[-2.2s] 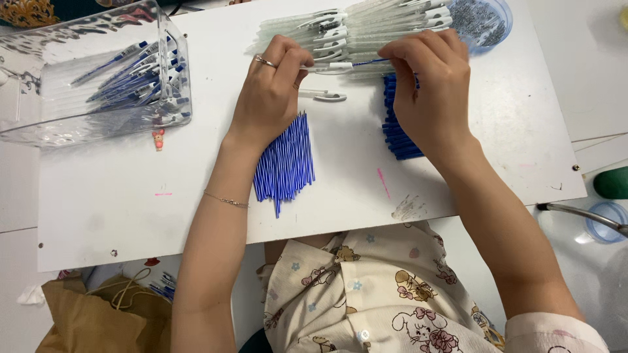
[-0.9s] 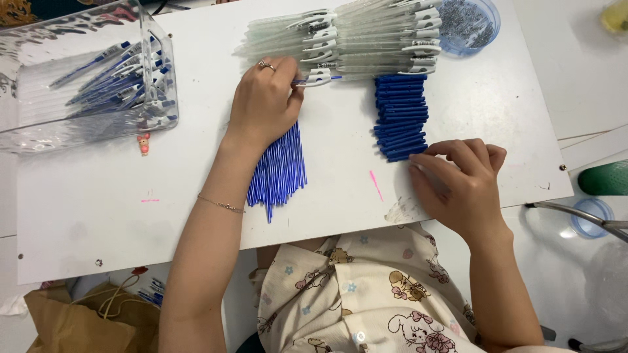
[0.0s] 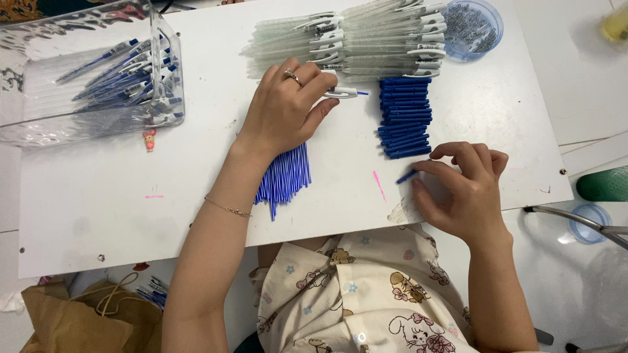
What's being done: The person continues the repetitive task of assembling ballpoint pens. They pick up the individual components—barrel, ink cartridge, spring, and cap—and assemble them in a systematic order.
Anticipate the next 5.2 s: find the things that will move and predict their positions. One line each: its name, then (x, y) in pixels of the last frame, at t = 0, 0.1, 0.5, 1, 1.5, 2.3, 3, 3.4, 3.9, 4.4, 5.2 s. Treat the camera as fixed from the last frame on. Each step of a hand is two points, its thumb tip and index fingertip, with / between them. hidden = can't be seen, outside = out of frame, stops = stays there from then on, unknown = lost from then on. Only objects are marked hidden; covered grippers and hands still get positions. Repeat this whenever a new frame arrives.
clear pen barrel with white clip: (326, 92) (330, 96) (343, 102) (310, 78) (320, 81) (326, 85) (177, 10) (120, 57) hidden hidden hidden
thin blue ink cartridge: (343, 92) (348, 97) (360, 103) hidden hidden hidden hidden hidden hidden hidden hidden
dark blue pen cap: (408, 176) (417, 178) (408, 112) (363, 45) (358, 70) (364, 78) outside hidden hidden hidden hidden
left hand: (336, 97)/(330, 86) (339, 99)/(333, 90) (350, 105)/(347, 93) (325, 81)/(321, 68) (332, 82)/(320, 74) (338, 90)/(328, 77) (175, 13)/outside (126, 85)/(140, 64) (313, 134)/(308, 108) stops
right hand: (418, 179)/(415, 171) (420, 180)/(417, 179) (428, 112)/(423, 111) (378, 31)/(378, 38) (373, 55)/(368, 66) (373, 69)/(374, 74) (382, 58)/(379, 53) (380, 66)/(378, 69) (496, 19)/(493, 7) (470, 39)/(467, 28) outside/(485, 3)

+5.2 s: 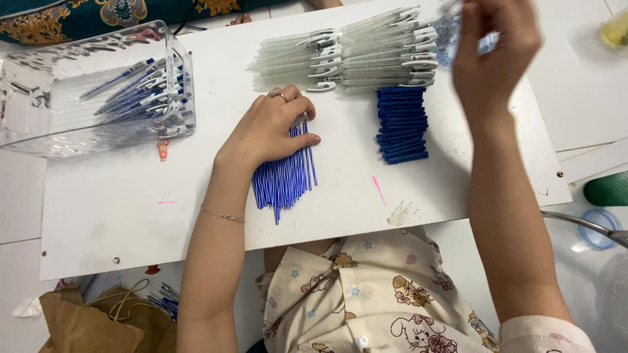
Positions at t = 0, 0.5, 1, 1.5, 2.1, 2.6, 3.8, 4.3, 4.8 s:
bunch of small metal springs: (451, 8) (326, 113) (327, 113) (327, 113) (319, 113) (311, 102) hidden (311, 106) (311, 106)
left hand: (316, 140)/(309, 119) (316, 136)/(309, 120) (310, 109)/(308, 106) (331, 115)/(325, 102) (298, 98)/(308, 96) (295, 92)/(307, 90) (318, 89)/(315, 88) (296, 67)/(295, 81) (316, 125)/(307, 94)
right hand: (475, 2)/(469, 17) (332, 104)/(332, 102) (337, 100)/(338, 102) (330, 102)/(334, 104) (331, 115)/(335, 119) (324, 102)/(315, 98) (322, 91)/(322, 87) (314, 103)/(315, 102) (324, 112)/(326, 114)

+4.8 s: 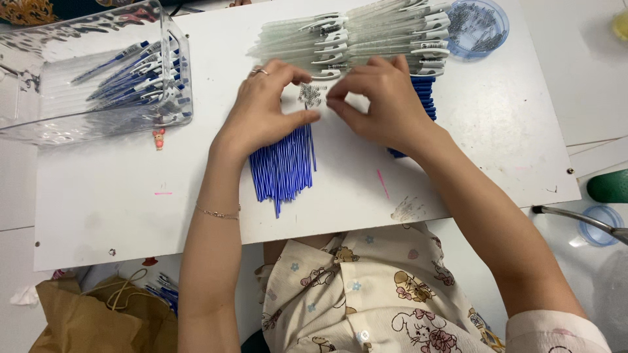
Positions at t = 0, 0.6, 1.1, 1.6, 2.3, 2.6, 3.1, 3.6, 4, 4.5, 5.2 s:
thin blue ink cartridge: (313, 145) (323, 159) (322, 160) (334, 159) (359, 97) (411, 23) outside outside (464, 1) (438, 16) (433, 19)
pile of blue ink cartridges: (281, 163) (281, 163) (281, 163) (282, 155) (306, 146) (305, 142) (315, 155) stops
clear pen barrel with white clip: hidden hidden hidden hidden hidden hidden hidden hidden (314, 55) (351, 60) (355, 66)
left hand: (319, 115)/(311, 82) (328, 160)/(315, 92) (327, 160)/(320, 94) (300, 161)/(236, 141) (342, 152)/(292, 117) (369, 147)/(331, 107) (324, 42)/(324, 33) (323, 50)/(326, 48) (327, 61)/(326, 53) (361, 60)/(360, 58) (366, 64)/(366, 63)
right hand: (328, 101)/(330, 104) (340, 112)/(337, 115) (329, 129)/(326, 135) (347, 141)/(346, 138) (375, 87)/(376, 93) (412, 51)/(406, 39) (463, 5)/outside (469, 3)/(470, 1) (448, 12)/(449, 8) (405, 35)/(405, 27) (404, 34)/(403, 33)

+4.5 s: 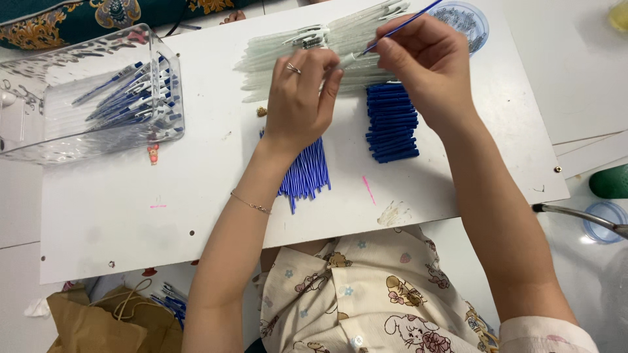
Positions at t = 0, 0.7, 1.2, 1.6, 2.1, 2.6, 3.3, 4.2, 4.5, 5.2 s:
thin blue ink cartridge: (402, 25) (399, 29) (397, 33) (370, 32) hidden hidden hidden hidden hidden hidden
clear pen barrel with white clip: (328, 71) (331, 76) (333, 76) (338, 67) (308, 62) (310, 64) (313, 66) (324, 70) (325, 72) (324, 78)
dark blue pen cap: hidden hidden hidden hidden hidden hidden (377, 153) (368, 58) (368, 59) (372, 69)
left hand: (338, 70)/(337, 68) (342, 74)/(343, 72) (340, 75)/(340, 73) (335, 67)/(340, 68) (307, 52)/(315, 53) (310, 54)/(317, 52) (311, 54)/(319, 54) (337, 69)/(339, 62) (338, 65)/(342, 61) (329, 64)/(344, 68)
right hand: (379, 44)/(379, 36) (377, 43)/(376, 42) (386, 38)/(386, 40) (360, 68)/(358, 42) (405, 164)/(408, 173) (393, 166)/(406, 166) (380, 158)/(383, 158) (386, 47)/(379, 54) (394, 40)/(379, 51) (371, 65)/(374, 53)

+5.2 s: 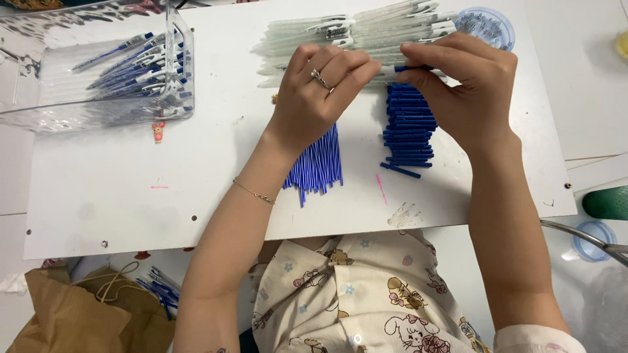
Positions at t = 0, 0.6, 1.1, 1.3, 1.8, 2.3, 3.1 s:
clear pen barrel with white clip: (363, 72) (357, 61) (354, 71) (346, 62) (125, 49) (118, 54) (118, 54)
dark blue pen cap: (403, 69) (403, 57) (397, 67) (390, 59) (163, 33) (151, 35) (151, 35)
left hand: (362, 58)/(376, 64) (365, 56)/(370, 55) (367, 71)/(360, 60) (359, 54)/(364, 44) (140, 67)/(143, 41) (305, 98)/(316, 92) (315, 79)/(311, 83)
right hand: (399, 64)/(406, 53) (416, 51)/(420, 57) (398, 58)/(403, 69) (393, 61)/(397, 64) (384, 79)/(383, 78) (374, 113)/(371, 118) (366, 113)/(364, 116)

